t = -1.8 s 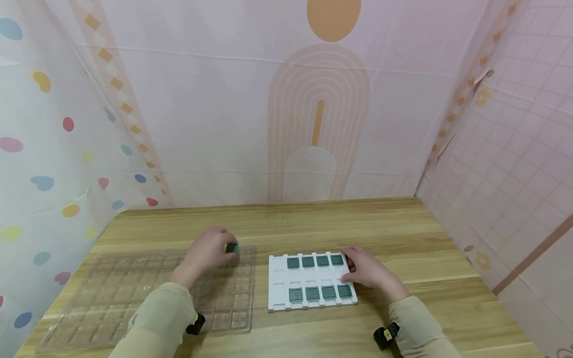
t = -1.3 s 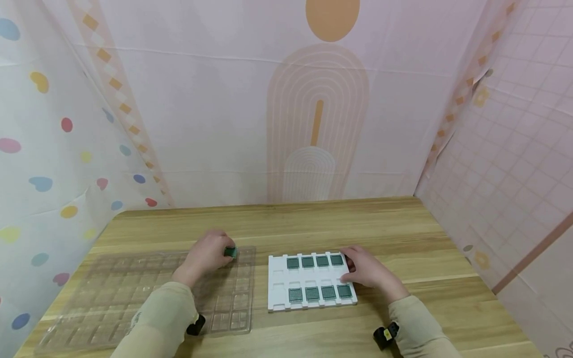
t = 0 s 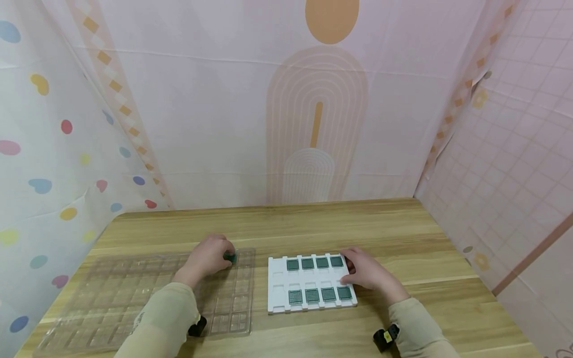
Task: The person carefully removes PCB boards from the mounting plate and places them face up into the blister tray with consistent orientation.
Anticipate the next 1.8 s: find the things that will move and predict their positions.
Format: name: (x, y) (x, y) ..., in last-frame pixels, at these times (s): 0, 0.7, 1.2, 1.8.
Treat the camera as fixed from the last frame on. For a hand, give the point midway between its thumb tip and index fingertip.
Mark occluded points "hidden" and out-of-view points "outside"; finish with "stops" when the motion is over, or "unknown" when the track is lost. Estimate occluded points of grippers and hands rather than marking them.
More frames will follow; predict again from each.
left hand: (221, 258) (219, 251) (217, 247) (227, 248)

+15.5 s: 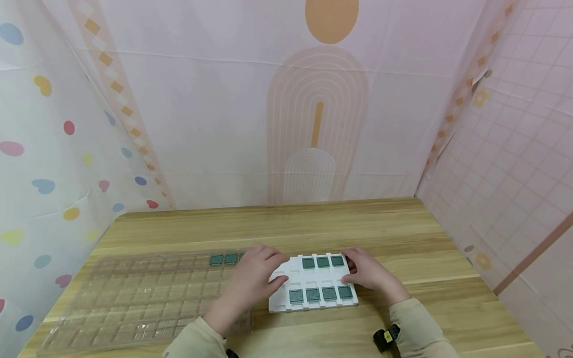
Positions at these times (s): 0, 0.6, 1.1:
left hand: (275, 267) (283, 279) (286, 289)

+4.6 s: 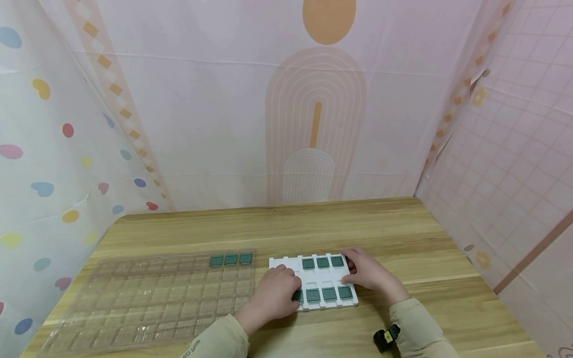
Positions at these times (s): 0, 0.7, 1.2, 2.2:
small green square PCB: (295, 295) (295, 294) (295, 291) (289, 274)
left hand: (282, 297) (281, 295) (284, 292) (278, 275)

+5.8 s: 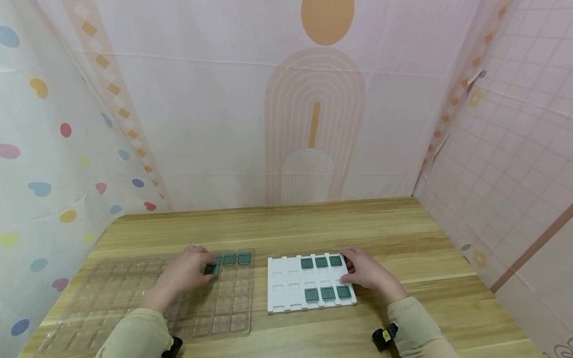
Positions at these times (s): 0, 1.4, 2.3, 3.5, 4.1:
left hand: (203, 270) (202, 271) (220, 256) (272, 258) (291, 255)

